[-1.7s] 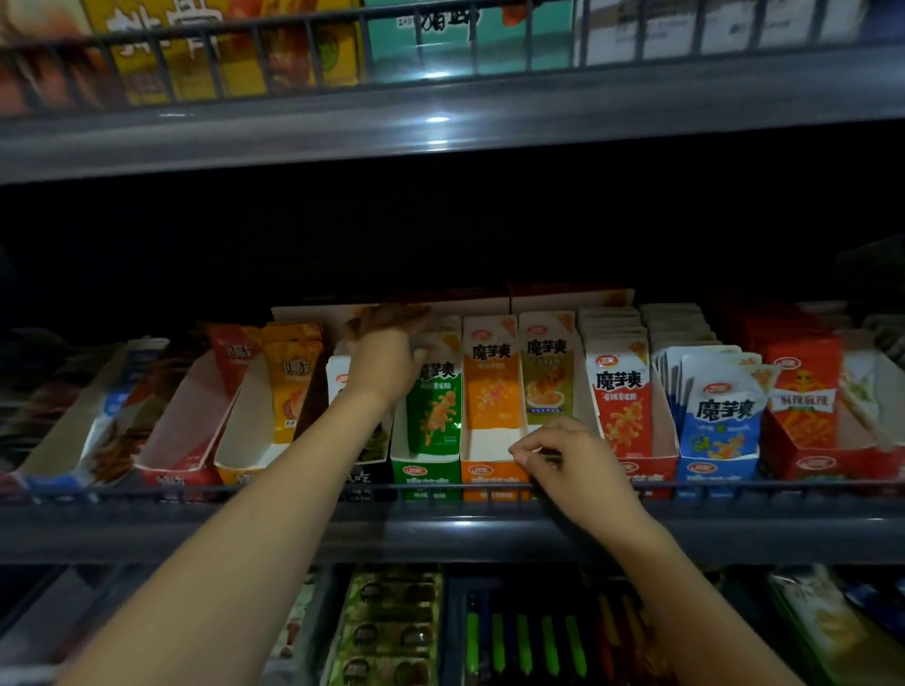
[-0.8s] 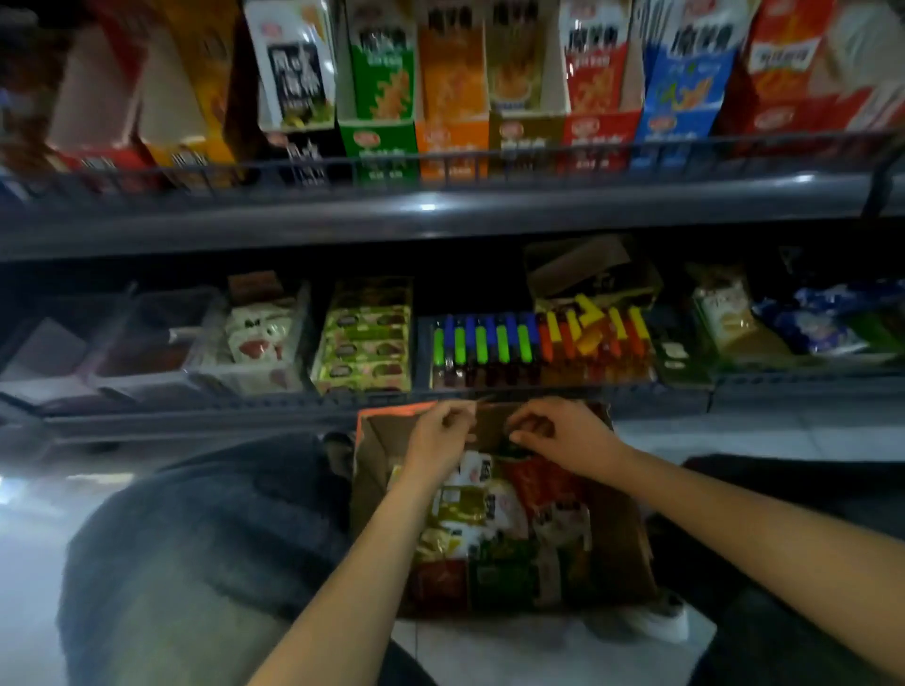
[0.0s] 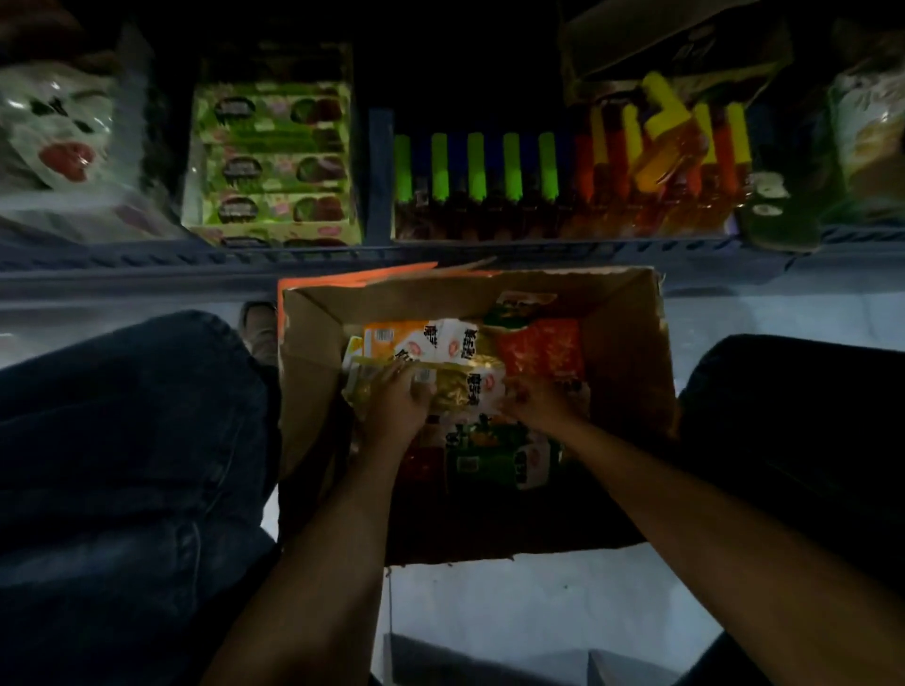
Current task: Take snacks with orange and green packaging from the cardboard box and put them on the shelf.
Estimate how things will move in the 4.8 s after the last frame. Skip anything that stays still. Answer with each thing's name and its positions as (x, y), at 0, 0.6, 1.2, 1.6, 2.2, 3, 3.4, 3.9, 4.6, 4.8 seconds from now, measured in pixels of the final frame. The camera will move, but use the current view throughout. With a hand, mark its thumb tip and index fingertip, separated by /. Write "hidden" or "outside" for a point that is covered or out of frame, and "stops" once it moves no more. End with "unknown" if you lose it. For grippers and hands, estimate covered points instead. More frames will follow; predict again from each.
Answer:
stack of yellow snack packets: (460, 388) (466, 390) (487, 380) (488, 386) (513, 386) (506, 371) (482, 370) (486, 391) stops
left hand: (430, 383)/(418, 362) (461, 401)/(453, 384) (469, 372)/(475, 386) (439, 379)/(400, 359) (428, 385)/(425, 387) (460, 345)/(478, 363) (459, 363)/(469, 366) (421, 379)/(395, 355) (437, 363)/(401, 337) (432, 364)/(405, 346)
right hand: (496, 402)/(504, 379) (491, 377)/(491, 373) (496, 370)/(495, 369) (499, 373)/(505, 375) (524, 372)/(524, 369) (521, 356)/(515, 350) (492, 360)/(487, 356) (494, 376)/(493, 369) (503, 377)/(503, 371) (507, 376)/(508, 370)

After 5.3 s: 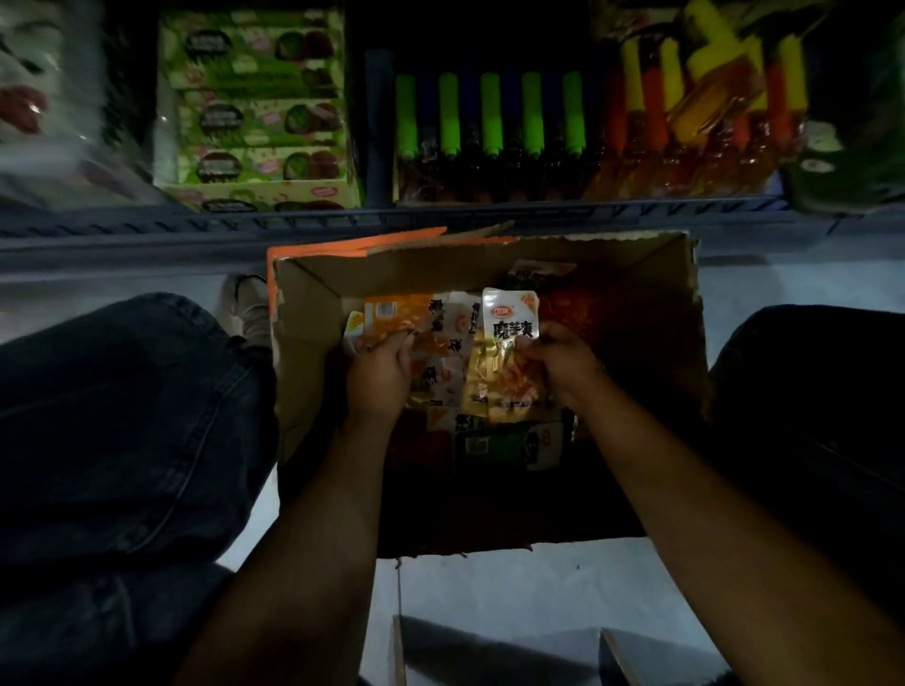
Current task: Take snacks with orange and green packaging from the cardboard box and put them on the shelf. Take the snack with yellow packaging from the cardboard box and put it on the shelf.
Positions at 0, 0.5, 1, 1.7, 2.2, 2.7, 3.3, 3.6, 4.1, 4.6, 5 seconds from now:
stack of yellow snack packets: (505, 358) (483, 334) (699, 22) hidden hidden hidden hidden hidden hidden hidden hidden
left hand: (404, 334)/(406, 327) (420, 291)/(423, 297) unknown
right hand: (515, 343)/(517, 335) (516, 317)/(516, 308) unknown

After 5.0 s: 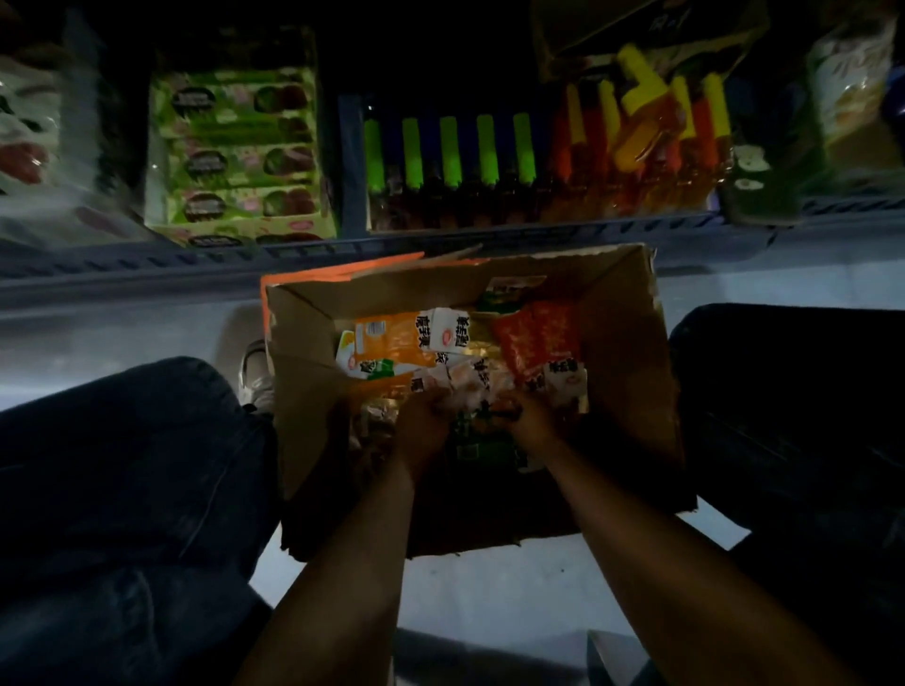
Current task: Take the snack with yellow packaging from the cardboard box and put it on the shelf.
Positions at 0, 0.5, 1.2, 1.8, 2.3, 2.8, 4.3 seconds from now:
orange snack packet: hidden hidden (475, 381) (427, 315) (407, 135) (439, 73) (326, 96)
bunch of green snack packets: (491, 447) (488, 449) (498, 421) (536, 344) (657, 147) (672, 69) (511, 132)
left hand: (458, 400)/(460, 403) (460, 413)/(460, 415) (420, 373)/(421, 373) (388, 278)/(410, 288) outside outside outside
right hand: (494, 425)/(500, 403) (502, 440)/(499, 426) (503, 400)/(503, 396) (545, 301)/(547, 299) (679, 51)/(659, 50) (680, 7)/(664, 6) (695, 31)/outside

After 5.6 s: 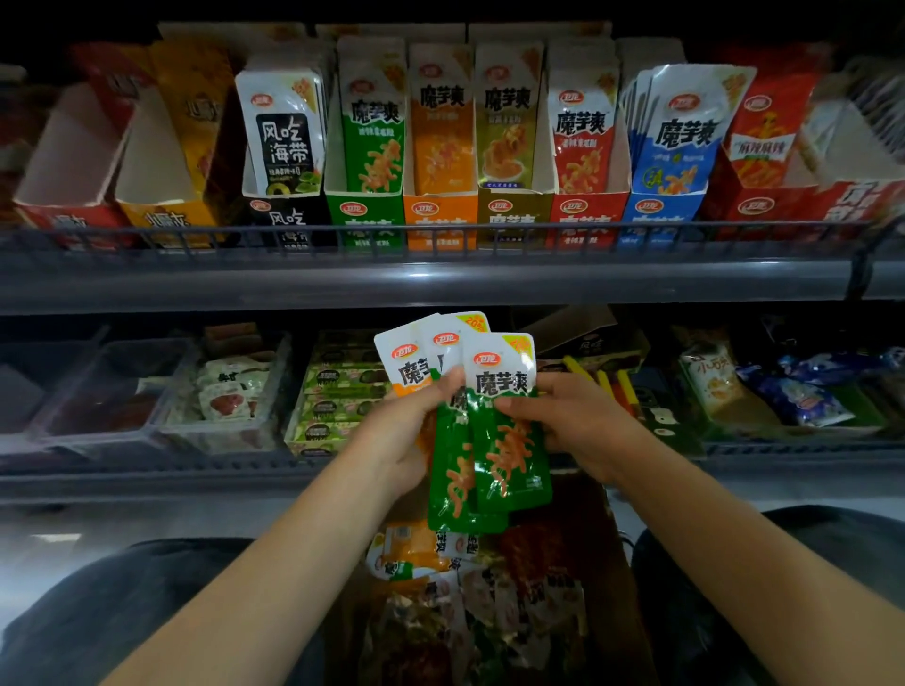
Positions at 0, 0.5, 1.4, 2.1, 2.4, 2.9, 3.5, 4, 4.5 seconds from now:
orange snack packet: (410, 385) (400, 384) (444, 376) (443, 310) (454, 215) (435, 70) (443, 149) (443, 144) (449, 104)
bunch of green snack packets: (492, 429) (510, 403) (515, 393) (557, 306) (566, 223) (546, 183) (536, 187) (536, 189) (494, 145)
left hand: (469, 375)/(472, 368) (453, 373)/(452, 364) (478, 366)/(484, 358) (412, 242)/(478, 259) (454, 159)/(460, 162) (430, 30)/(433, 13) (431, 71)/(453, 58) (448, 57)/(455, 52) (447, 81)/(451, 58)
right hand: (495, 401)/(489, 395) (528, 372)/(518, 361) (514, 363)/(501, 350) (565, 273)/(551, 252) (573, 189)/(565, 172) (553, 154)/(557, 136) (543, 160)/(545, 136) (543, 160)/(547, 134) (490, 114)/(499, 87)

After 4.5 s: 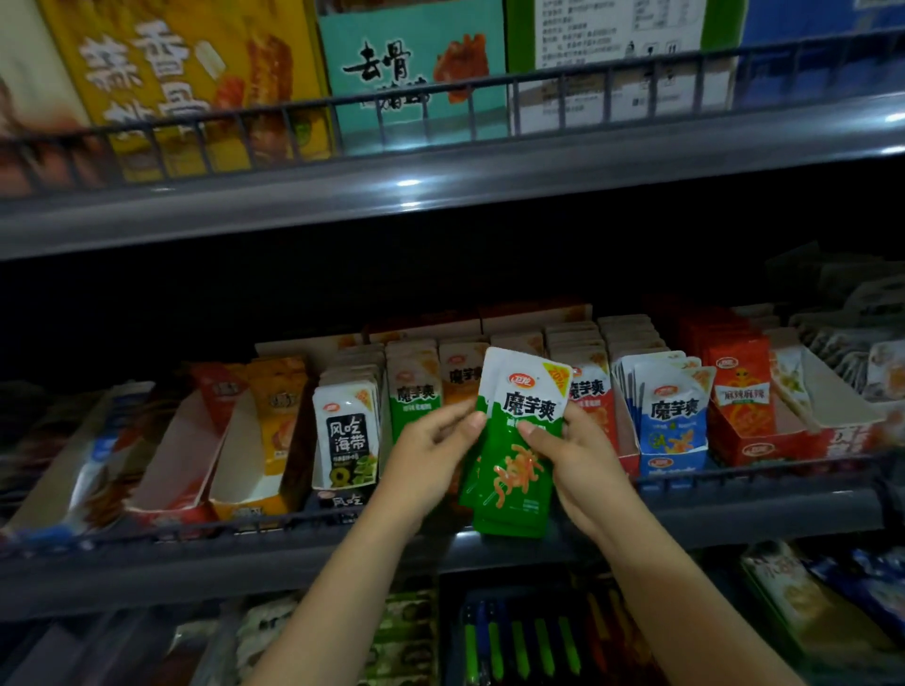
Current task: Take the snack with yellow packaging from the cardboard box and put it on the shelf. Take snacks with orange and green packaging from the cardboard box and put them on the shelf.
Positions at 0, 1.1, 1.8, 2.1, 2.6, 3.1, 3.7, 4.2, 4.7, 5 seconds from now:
bunch of green snack packets: (516, 443) (414, 419) (415, 426) (417, 427) (412, 413) (412, 413) hidden hidden hidden hidden
left hand: (475, 412)/(476, 386) (382, 383)/(388, 374) (393, 385)/(383, 349) (402, 395)/(388, 364) (424, 449)/(407, 406) outside outside outside outside outside
right hand: (510, 421)/(513, 396) (412, 384)/(428, 366) (410, 399)/(422, 358) (415, 394)/(425, 358) (451, 456)/(454, 415) outside outside outside outside outside

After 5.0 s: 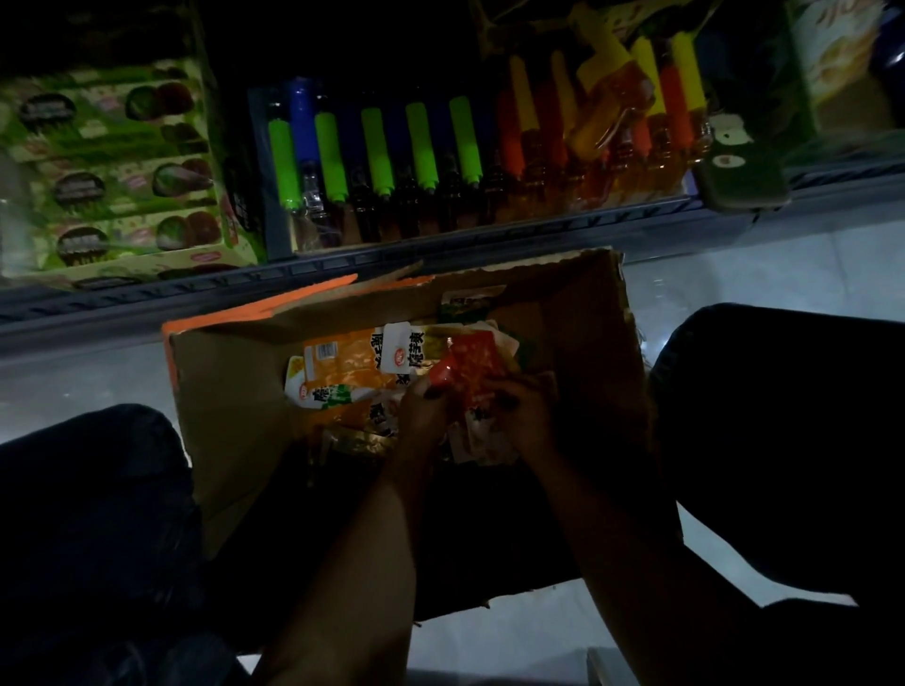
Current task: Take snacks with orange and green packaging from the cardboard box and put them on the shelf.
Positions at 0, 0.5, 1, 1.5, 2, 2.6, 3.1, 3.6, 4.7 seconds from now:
red snack packets: (474, 382) (466, 385) (436, 384) (438, 405) (391, 428) (398, 424) (364, 427) (349, 430) (302, 421)
yellow snack packet: hidden hidden (493, 437) (493, 437) (493, 437) (446, 403) (389, 407) (367, 395) (343, 475)
yellow snack packet: (441, 342) (441, 342) (441, 342) (441, 342) (441, 342) (441, 342) (434, 349) (423, 366) (495, 386)
left hand: (457, 383)/(453, 377) (452, 381)/(446, 390) (426, 390)/(415, 385) (446, 396)/(443, 392) (389, 408)/(379, 406) (396, 407)/(385, 400) (380, 409)/(369, 415) (360, 405)/(348, 394) (330, 424)/(319, 397)
right hand: (492, 400)/(481, 384) (473, 392)/(473, 375) (463, 373)/(487, 349) (450, 371)/(452, 347) (500, 413)/(508, 385) (461, 394)/(459, 388) (462, 363)/(464, 345) (437, 393)/(450, 349) (515, 355)/(451, 338)

